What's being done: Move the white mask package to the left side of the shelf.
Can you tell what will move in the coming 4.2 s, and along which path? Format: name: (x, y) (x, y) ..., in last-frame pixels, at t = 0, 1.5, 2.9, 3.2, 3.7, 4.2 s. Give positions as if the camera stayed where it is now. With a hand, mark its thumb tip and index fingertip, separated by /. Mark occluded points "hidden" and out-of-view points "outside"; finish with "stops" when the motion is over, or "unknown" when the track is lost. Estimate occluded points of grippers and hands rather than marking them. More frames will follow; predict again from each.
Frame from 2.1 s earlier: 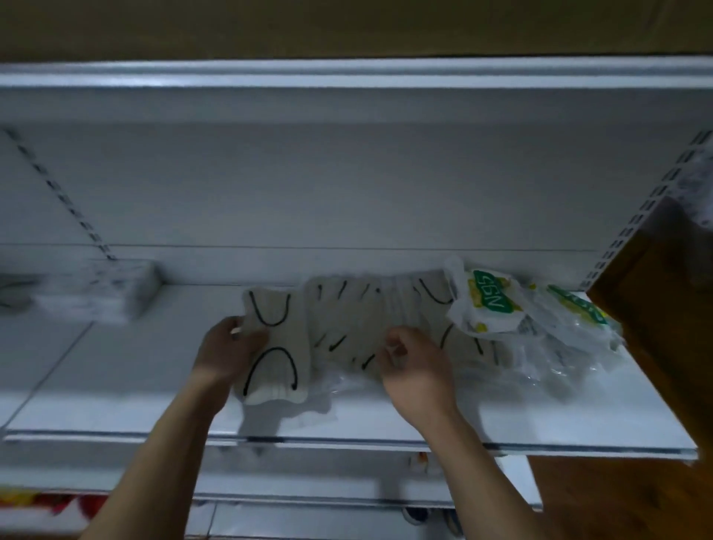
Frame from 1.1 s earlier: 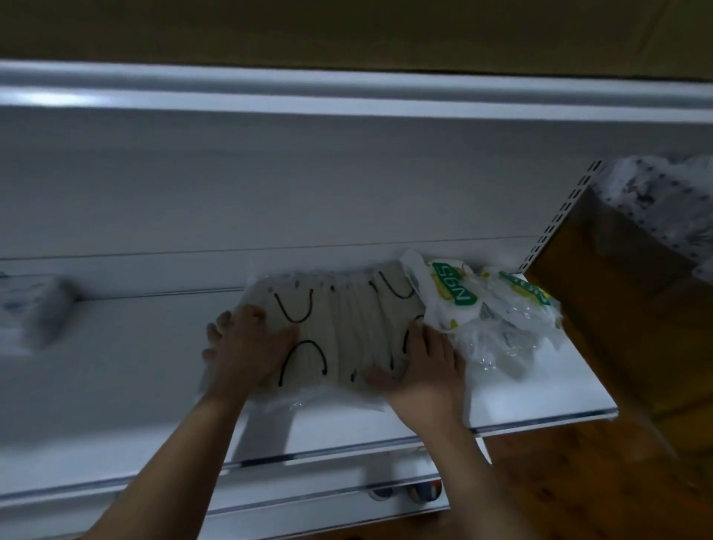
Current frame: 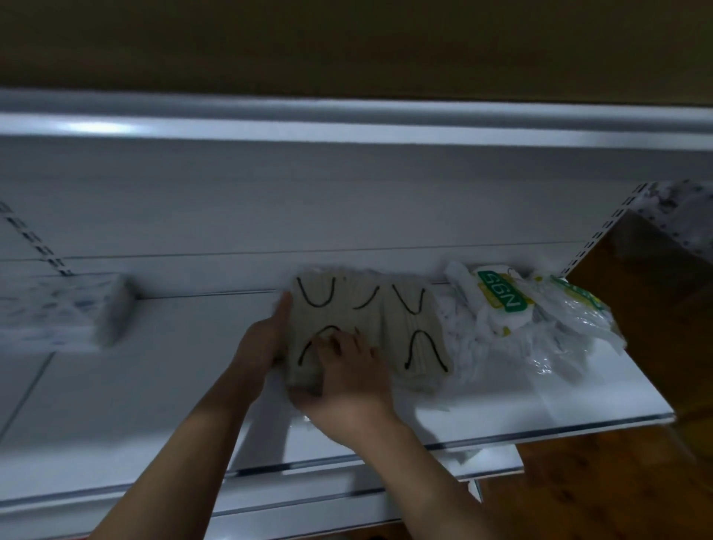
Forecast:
stack of off-white masks with black ear loops: (362, 331) (318, 324) (357, 332) (349, 327) (351, 330) (330, 341)
left hand: (296, 290)/(303, 330) (291, 299)/(309, 301) (352, 323)/(325, 314) (341, 317)/(319, 324) (349, 323)/(335, 330) (323, 332)/(325, 338)
right hand: (292, 391)/(311, 364) (381, 326)/(382, 316) (391, 327)/(400, 324) (385, 318)/(395, 305) (377, 330)/(393, 306) (357, 325)/(347, 313)

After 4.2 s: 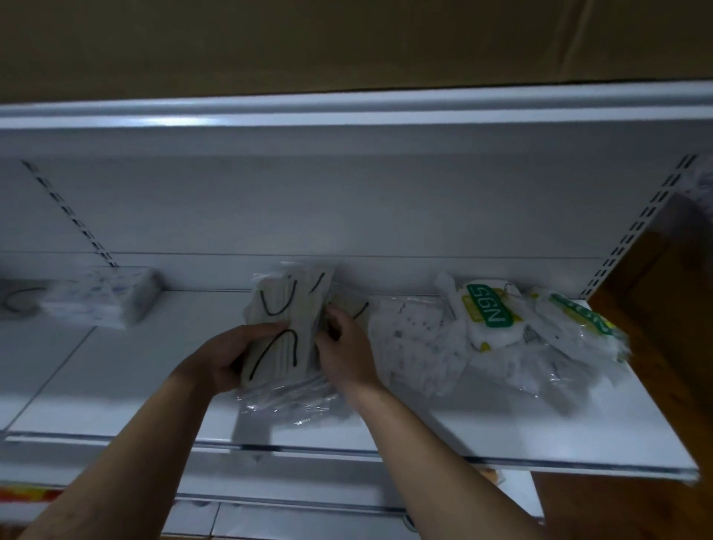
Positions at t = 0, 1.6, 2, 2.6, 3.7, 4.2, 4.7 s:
stack of off-white masks with black ear loops: (293, 336) (183, 379) (214, 343) (259, 291) hidden hidden (172, 331)
left hand: (287, 327)/(297, 335) (147, 402)/(139, 313) unknown
right hand: (315, 323)/(309, 311) (214, 397)/(206, 378) unknown

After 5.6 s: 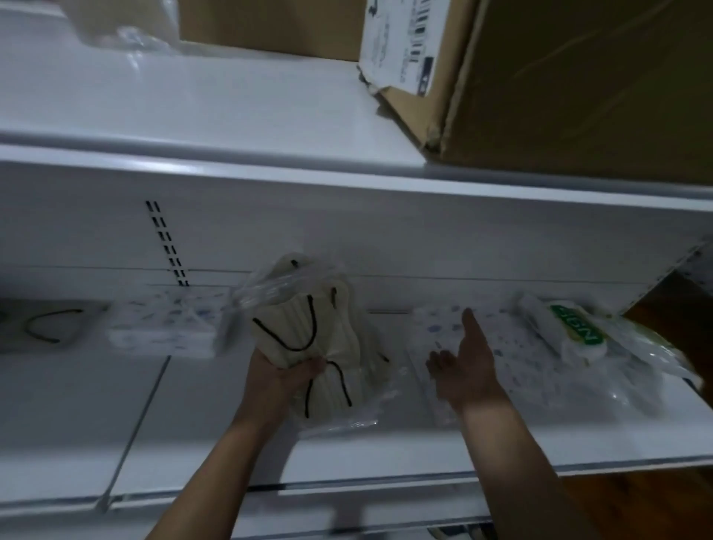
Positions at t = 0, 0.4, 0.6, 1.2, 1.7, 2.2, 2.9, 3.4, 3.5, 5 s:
stack of off-white masks with black ear loops: (314, 343) (301, 347) (294, 356) (313, 351) (314, 335) (314, 338) (296, 349) (310, 338) (297, 344) (228, 415)
left hand: (325, 366)/(311, 329) (311, 381)/(302, 345) (300, 398)/(272, 331) (314, 401)/(285, 337) (317, 381)/(286, 323) (323, 377)/(284, 310) (320, 375)/(280, 313) (316, 364)/(295, 318) (309, 365)/(296, 321) (242, 394)/(235, 384)
right hand: (455, 310)/(443, 317) (310, 377)/(349, 292) (307, 389)/(324, 323) (292, 408)/(324, 355) (296, 390)/(329, 339) (300, 382)/(321, 333) (269, 319)/(291, 252) (311, 374)/(311, 330) (300, 359)/(303, 320) (265, 421)/(276, 368)

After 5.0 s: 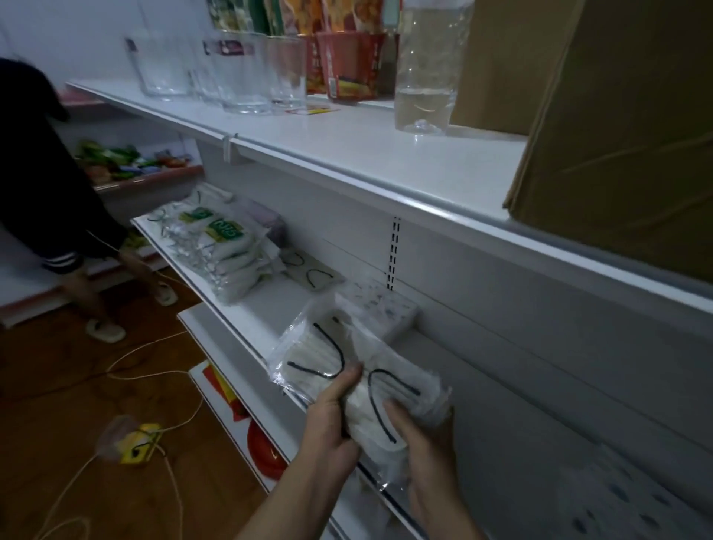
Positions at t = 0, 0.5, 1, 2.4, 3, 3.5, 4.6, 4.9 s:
stack of off-white masks with black ear loops: (359, 379) (337, 339) (298, 246) (278, 237) (267, 232) (272, 236) (280, 241) (282, 242)
left hand: (372, 368)/(375, 365) (337, 324)/(356, 326) (296, 227)/(308, 232) (286, 257)/(290, 253) (288, 252)/(291, 253) (278, 270)/(280, 277) (295, 284)/(305, 284) (297, 291)/(303, 291)
right hand: (375, 400)/(408, 377) (362, 364)/(385, 348) (326, 255)/(330, 268) (300, 248)/(320, 264) (296, 258)/(327, 260) (283, 282)/(281, 290) (296, 273)/(315, 274) (296, 275)/(314, 274)

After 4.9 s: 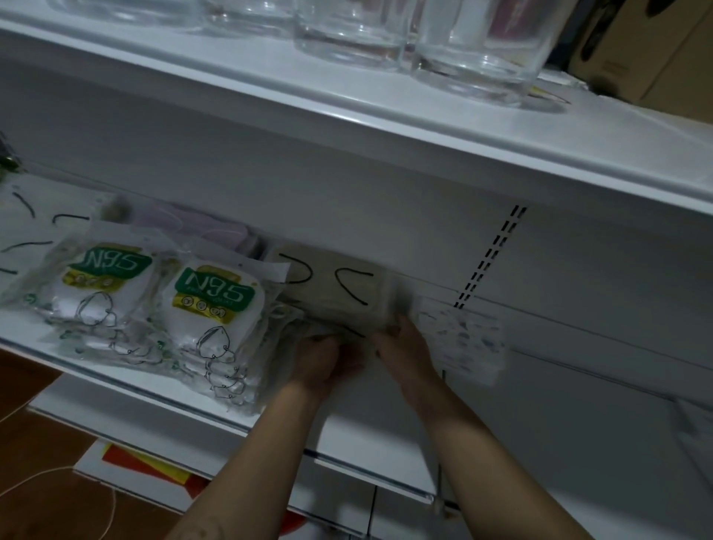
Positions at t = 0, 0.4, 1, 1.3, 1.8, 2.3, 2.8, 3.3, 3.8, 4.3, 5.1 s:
stack of off-white masks with black ear loops: (329, 286) (327, 286) (329, 282) (328, 280) (323, 284) (291, 278) stops
left hand: (346, 344)/(357, 342) (346, 345)/(357, 343) (353, 322)/(367, 313) (349, 302)/(363, 316) (362, 331)/(370, 345) (563, 417)/(554, 405) outside/(687, 458) outside outside outside outside
right hand: (368, 333)/(375, 317) (379, 329)/(375, 324) (381, 310)/(379, 307) (381, 314)/(388, 297) (389, 338)/(389, 298) (620, 461)/(634, 431) outside outside outside outside outside

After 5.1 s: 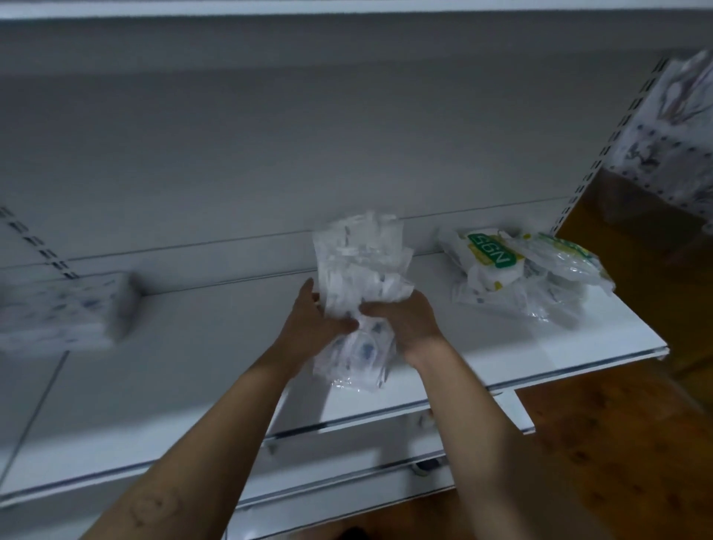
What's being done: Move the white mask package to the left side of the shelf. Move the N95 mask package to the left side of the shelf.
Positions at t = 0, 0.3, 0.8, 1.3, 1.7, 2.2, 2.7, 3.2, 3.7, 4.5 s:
stack of white masks with blue pattern: (360, 298) (335, 295) (333, 286) (321, 294) (180, 313) (20, 299) (48, 291) (55, 289) stops
N95 mask packages with green labels: (524, 258) (524, 258) (524, 258) (524, 258) (524, 258) (524, 258) (524, 258) (524, 258) (524, 258) (509, 260)
left hand: (365, 324)/(329, 277) (334, 333)/(313, 289) (341, 306)/(328, 267) (324, 306)/(310, 273) (182, 311)/(178, 294) outside outside outside (320, 297)/(316, 281) (483, 271)/(472, 274)
right hand: (356, 313)/(367, 296) (335, 333)/(343, 290) (325, 301)/(337, 275) (322, 300)/(325, 277) (193, 336)/(203, 308) (54, 295)/(88, 288) (75, 285)/(115, 273) (120, 284)/(165, 273) (367, 294)/(394, 275) (566, 268)/(562, 251)

